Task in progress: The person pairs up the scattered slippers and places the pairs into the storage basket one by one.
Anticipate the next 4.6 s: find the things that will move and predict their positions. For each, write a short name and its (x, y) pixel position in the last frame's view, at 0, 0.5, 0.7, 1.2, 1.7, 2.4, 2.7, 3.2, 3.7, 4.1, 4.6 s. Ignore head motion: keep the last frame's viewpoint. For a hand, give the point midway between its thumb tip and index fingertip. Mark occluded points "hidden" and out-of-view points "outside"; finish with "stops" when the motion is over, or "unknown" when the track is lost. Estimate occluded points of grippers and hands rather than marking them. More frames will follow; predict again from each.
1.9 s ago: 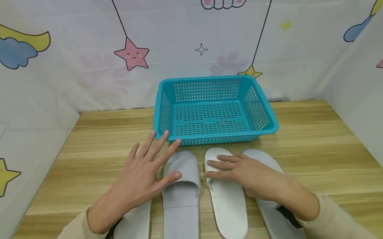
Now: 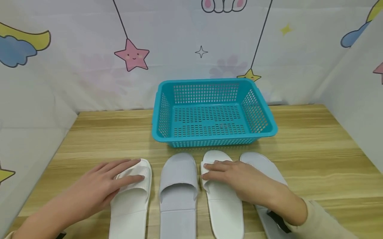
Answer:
white ribbed slipper: (130, 207) (130, 207) (130, 207) (130, 207) (135, 200) (136, 199) (137, 199) (140, 200) (162, 204) (166, 193) (172, 184)
left hand: (133, 180) (128, 179) (128, 179) (128, 178) (128, 182) (127, 181) (124, 179) (126, 188) (136, 196) (136, 194) (138, 186)
right hand: (215, 177) (215, 176) (214, 176) (211, 177) stops

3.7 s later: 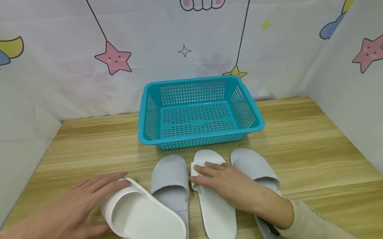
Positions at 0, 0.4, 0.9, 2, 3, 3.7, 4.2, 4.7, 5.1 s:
white ribbed slipper: (142, 214) (147, 204) (150, 194) (160, 187) (166, 187) (163, 185) (160, 184) stops
white ribbed slipper: (215, 197) (215, 197) (215, 197) (216, 198) (217, 199) (211, 199) (205, 202) (212, 193) (216, 179)
left hand: (125, 204) (125, 201) (126, 193) (137, 187) (143, 186) (139, 185) (136, 184) (134, 184) (133, 183)
right hand: (200, 180) (200, 180) (200, 178) (215, 174) (215, 174) (212, 171) (207, 178) (210, 174) (213, 167)

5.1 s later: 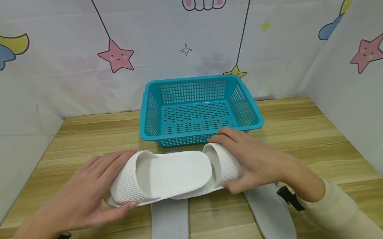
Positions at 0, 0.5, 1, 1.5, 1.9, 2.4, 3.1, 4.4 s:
white ribbed slipper: (160, 177) (162, 175) (166, 173) (170, 171) (175, 169) (178, 167) (185, 165) (193, 162)
white ribbed slipper: (216, 174) (219, 166) (222, 165) (223, 163) (223, 160) (221, 160) stops
left hand: (135, 177) (138, 176) (142, 174) (148, 172) (152, 170) (155, 168) (166, 164) (179, 159)
right hand: (213, 163) (218, 156) (220, 157) (218, 155) (217, 154) (216, 156) (211, 157) (207, 153)

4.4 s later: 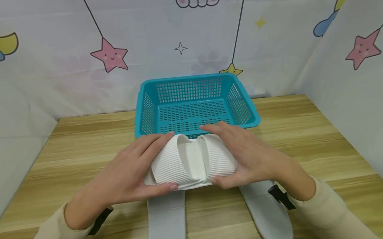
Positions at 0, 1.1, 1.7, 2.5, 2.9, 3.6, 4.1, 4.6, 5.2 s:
white ribbed slipper: (188, 162) (189, 163) (187, 159) (192, 150) (195, 145) (199, 137) (199, 133) (197, 126) (194, 120)
white ribbed slipper: (214, 160) (214, 160) (213, 158) (221, 149) (226, 144) (231, 137) (230, 134) (226, 127) (223, 120)
left hand: (174, 159) (178, 158) (175, 156) (151, 144) (139, 146) (148, 151) stops
right hand: (203, 153) (204, 157) (202, 156) (210, 147) (215, 144) (219, 136) (219, 133) (214, 126) (212, 121)

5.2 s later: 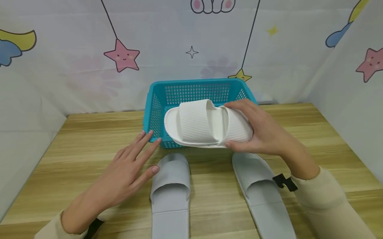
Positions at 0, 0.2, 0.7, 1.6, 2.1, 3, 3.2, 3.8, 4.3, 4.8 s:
white ribbed slipper: (205, 123) (204, 121) (202, 115) (198, 105) (195, 100) (197, 105) (197, 106) (200, 107) stops
white ribbed slipper: (233, 125) (232, 123) (227, 116) (221, 106) (214, 101) (214, 105) (214, 106) (214, 108) stops
right hand: (222, 126) (222, 123) (219, 116) (212, 106) (207, 102) (207, 106) (207, 106) (207, 107) stops

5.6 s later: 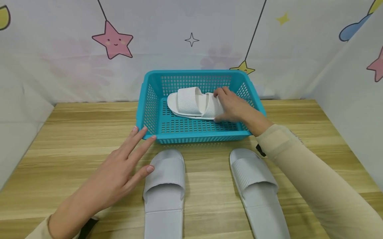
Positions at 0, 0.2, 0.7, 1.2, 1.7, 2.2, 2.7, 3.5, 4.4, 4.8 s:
right hand: (211, 108) (212, 106) (209, 106) (209, 113) (209, 111) (214, 94) (229, 105) (255, 144) (264, 161) (255, 171)

